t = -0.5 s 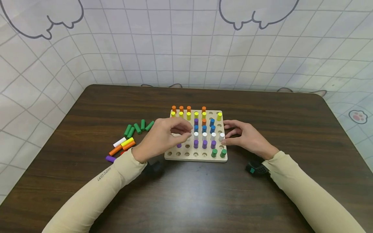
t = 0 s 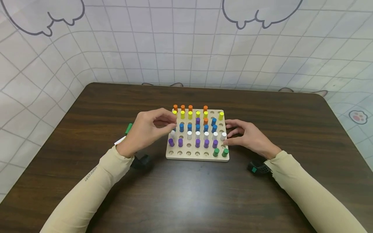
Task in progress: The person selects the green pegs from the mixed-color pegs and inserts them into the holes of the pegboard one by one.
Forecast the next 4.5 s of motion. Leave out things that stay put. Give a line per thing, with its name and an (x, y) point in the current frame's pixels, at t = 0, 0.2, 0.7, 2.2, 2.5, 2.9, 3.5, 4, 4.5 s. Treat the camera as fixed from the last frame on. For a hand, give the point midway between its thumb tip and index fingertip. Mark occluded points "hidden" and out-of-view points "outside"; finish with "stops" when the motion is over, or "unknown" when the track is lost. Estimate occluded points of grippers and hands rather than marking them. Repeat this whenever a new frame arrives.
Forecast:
left hand: (175, 123) (166, 117) (144, 108) (133, 124) stops

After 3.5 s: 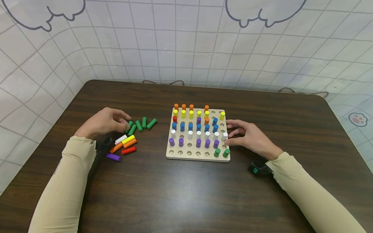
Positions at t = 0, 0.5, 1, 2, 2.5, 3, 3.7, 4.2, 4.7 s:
green peg: (129, 126) (129, 126) (129, 124) (134, 117) (146, 120) (159, 122) (173, 129) (184, 130) (194, 137)
left hand: (132, 124) (132, 124) (132, 122) (137, 118) (147, 120) (159, 123) (173, 129) (184, 131) (192, 136)

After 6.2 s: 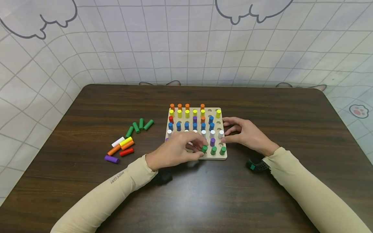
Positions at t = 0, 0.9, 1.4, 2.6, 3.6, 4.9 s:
left hand: (203, 149) (205, 149) (201, 147) (165, 116) (138, 112) (132, 128)

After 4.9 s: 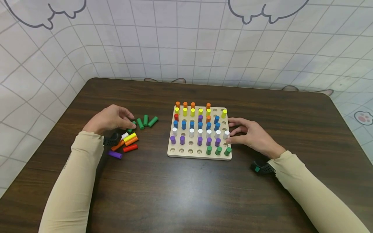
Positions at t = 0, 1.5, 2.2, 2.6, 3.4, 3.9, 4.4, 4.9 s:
green peg: (132, 127) (129, 123) (133, 117) (146, 113) (167, 115) (179, 121) (187, 126) (192, 132)
left hand: (137, 124) (133, 121) (137, 115) (148, 114) (167, 115) (179, 121) (187, 125) (191, 131)

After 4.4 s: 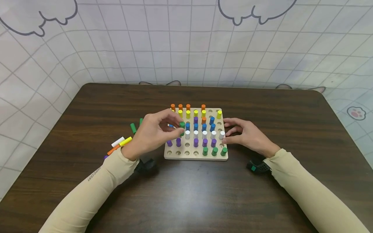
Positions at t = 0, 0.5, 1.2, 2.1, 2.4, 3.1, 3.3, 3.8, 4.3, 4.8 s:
green peg: (182, 127) (187, 134) (195, 140) (197, 148) stops
left hand: (181, 127) (186, 133) (193, 140) (196, 148) (197, 148) (196, 149) (196, 149) (196, 149) (194, 147) (190, 141)

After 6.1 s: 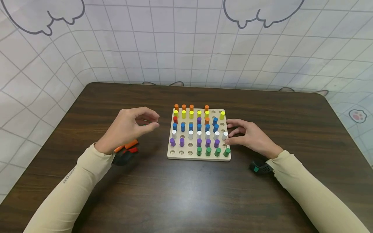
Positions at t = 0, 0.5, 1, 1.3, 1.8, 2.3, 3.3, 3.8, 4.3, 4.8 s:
green peg: (138, 128) (138, 128) (138, 128) (138, 128) (138, 128) (138, 128) (137, 125) (138, 122) (141, 121) (144, 121)
left hand: (159, 123) (149, 119) (138, 120) (138, 123) (140, 124) (142, 125) (140, 124) (140, 122) (143, 120) (145, 121)

